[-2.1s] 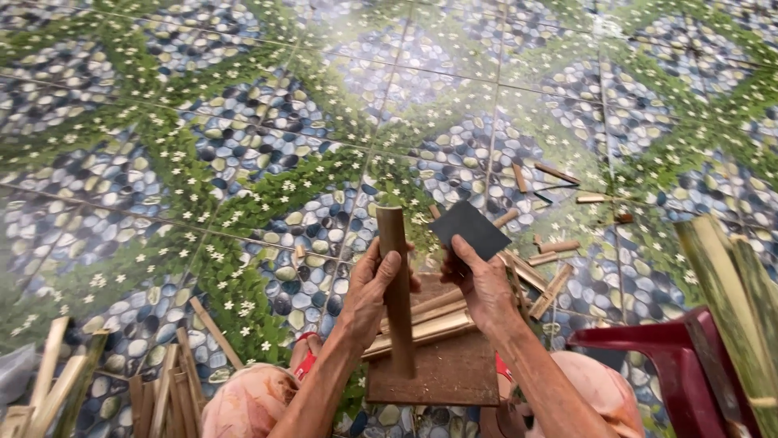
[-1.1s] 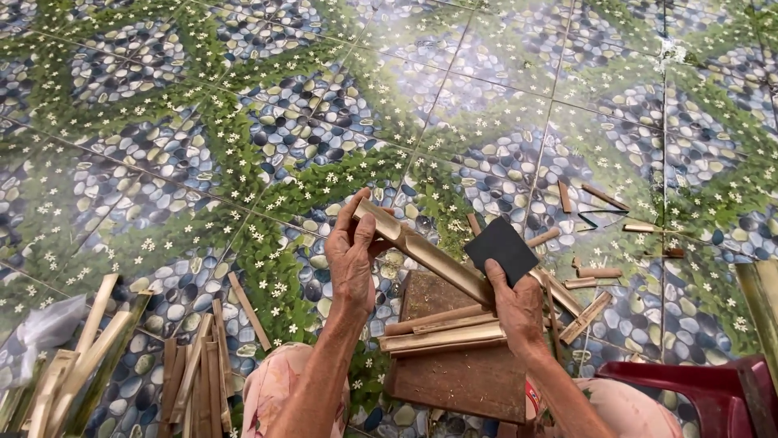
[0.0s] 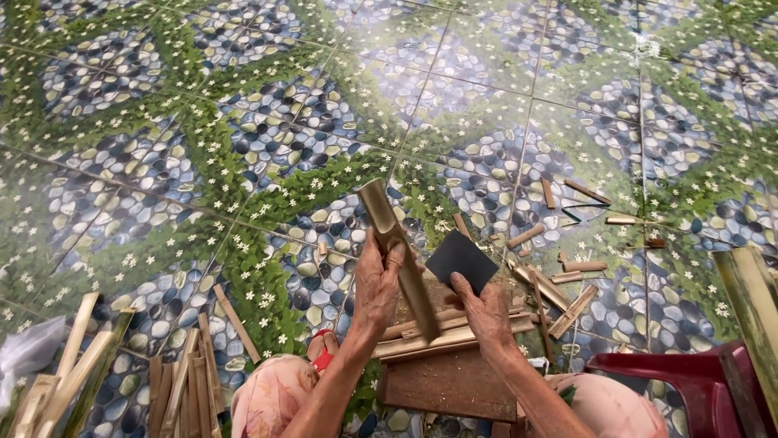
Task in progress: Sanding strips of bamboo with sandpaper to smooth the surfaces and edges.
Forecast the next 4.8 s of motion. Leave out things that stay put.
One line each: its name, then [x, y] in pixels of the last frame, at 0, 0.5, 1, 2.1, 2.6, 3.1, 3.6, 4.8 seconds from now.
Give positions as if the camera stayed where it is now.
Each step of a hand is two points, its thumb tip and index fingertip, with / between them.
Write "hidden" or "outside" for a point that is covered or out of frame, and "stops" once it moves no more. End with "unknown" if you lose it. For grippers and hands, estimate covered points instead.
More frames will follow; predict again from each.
brown split bamboo strip: [402, 263] [430, 314] [443, 317] hidden hidden [456, 310] [426, 312] [429, 327]
dark folded sandpaper: [462, 264] [520, 233] [511, 236] [489, 234] [498, 236] [507, 235] [530, 231] [489, 235]
left hand: [398, 243]/[399, 229] [452, 282]/[455, 287] [469, 296]/[464, 301] unknown
right hand: [452, 276]/[446, 302] [502, 246]/[504, 255] [493, 249]/[496, 244] [488, 243]/[462, 245] [489, 244]/[467, 248] [498, 242]/[483, 253] [518, 242]/[516, 244] [488, 252]/[480, 244]

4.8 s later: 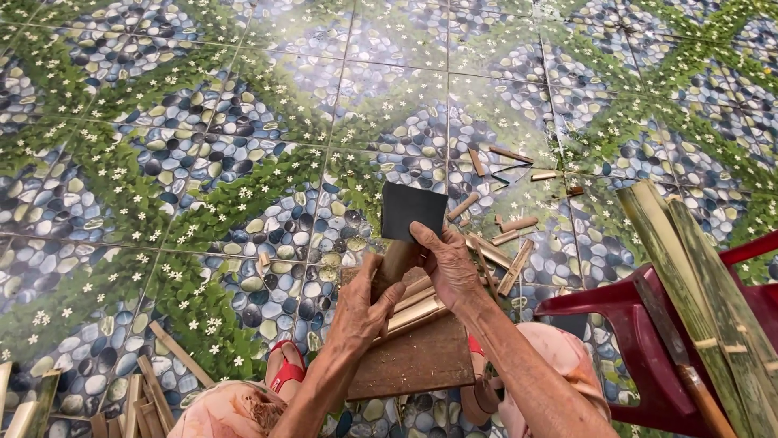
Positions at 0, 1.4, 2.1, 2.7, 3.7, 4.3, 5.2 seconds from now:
brown split bamboo strip: [367, 314] [369, 308] [369, 304] [367, 305] [364, 306] [354, 306] [355, 301]
left hand: [405, 283]/[395, 274] [400, 277]/[394, 274] [397, 285]/[384, 269] [396, 285]/[383, 268] [394, 283]/[384, 272] [390, 287]/[383, 274] [383, 276]/[382, 269]
right hand: [414, 229]/[407, 223] [414, 232]/[408, 230] [410, 228]/[408, 236] [409, 231]/[402, 234] [402, 230]/[397, 234] [407, 231]/[402, 235] [419, 223]/[416, 231]

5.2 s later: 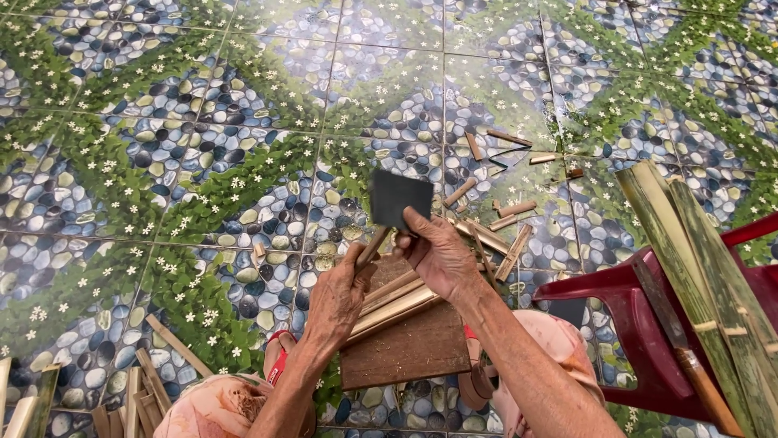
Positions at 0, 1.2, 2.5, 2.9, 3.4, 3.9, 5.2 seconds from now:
brown split bamboo strip: [344, 292] [344, 295] [362, 311] [364, 295] [341, 282] [344, 279] [322, 243]
dark folded sandpaper: [400, 201] [400, 208] [402, 206] [421, 198] [404, 203] [409, 199] [387, 231]
left hand: [371, 266]/[371, 259] [375, 274]/[376, 237] [385, 265]/[396, 278] [392, 275]/[387, 255] [369, 261]/[363, 256] [371, 262]/[364, 256] [262, 228]/[249, 203]
right hand: [407, 211]/[405, 219] [398, 222]/[389, 229] [383, 218]/[384, 221] [415, 205]/[394, 212] [401, 218]/[381, 212] [404, 218]/[385, 209] [389, 253]/[396, 282]

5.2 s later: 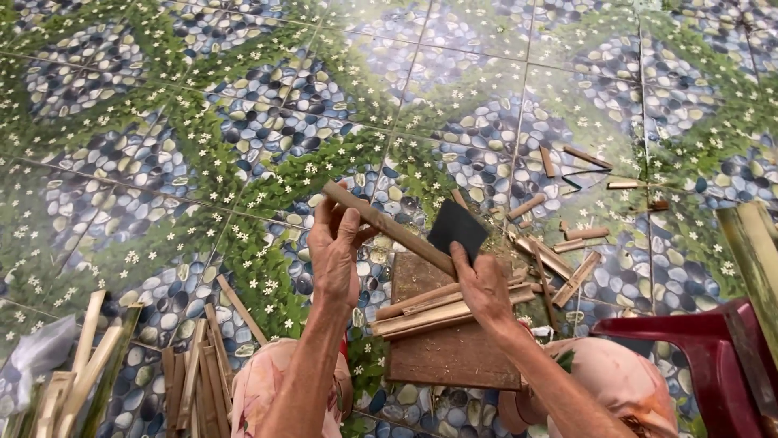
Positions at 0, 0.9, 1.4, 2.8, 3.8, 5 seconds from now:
brown split bamboo strip: [399, 234] [401, 232] [418, 315] [418, 313] [403, 299] [406, 292]
dark folded sandpaper: [458, 232] [470, 220] [460, 212] [466, 211] [457, 226] [489, 257]
left hand: [354, 209]/[343, 185] [370, 209]/[377, 196] [450, 255]/[453, 260] [460, 270]/[456, 261] [429, 240]/[422, 249] [448, 276]/[456, 269]
right hand: [457, 254]/[459, 284] [472, 240]/[474, 257] [454, 230]/[461, 231] [463, 230]/[459, 236] [458, 234]/[452, 247] [497, 229]/[494, 233]

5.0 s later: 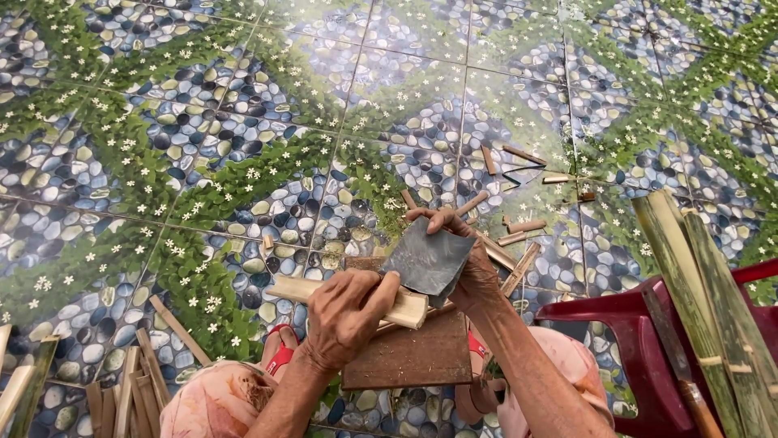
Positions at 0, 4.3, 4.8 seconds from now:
dark folded sandpaper: [429, 259] [412, 218] [406, 214]
right hand: [435, 231]/[433, 235] [398, 230]/[405, 250] [396, 225]/[414, 243]

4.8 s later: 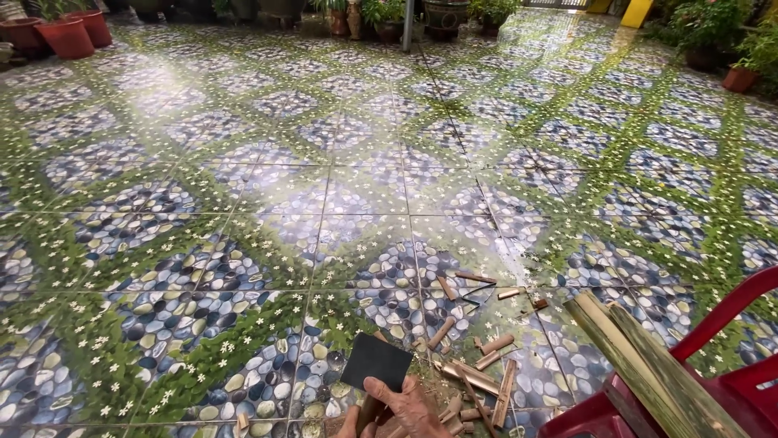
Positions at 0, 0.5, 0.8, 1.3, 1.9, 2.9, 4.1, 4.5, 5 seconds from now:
brown split bamboo strip: hidden [362, 427] [362, 434] outside outside outside outside outside outside
right hand: [368, 376]/[387, 391] [370, 378]/[366, 383] [371, 385]/[365, 369] [375, 382]/[376, 385] [375, 382]/[380, 392] [376, 390]/[382, 372] [375, 390]/[377, 395] [377, 383]/[406, 389] [374, 387]/[384, 396]

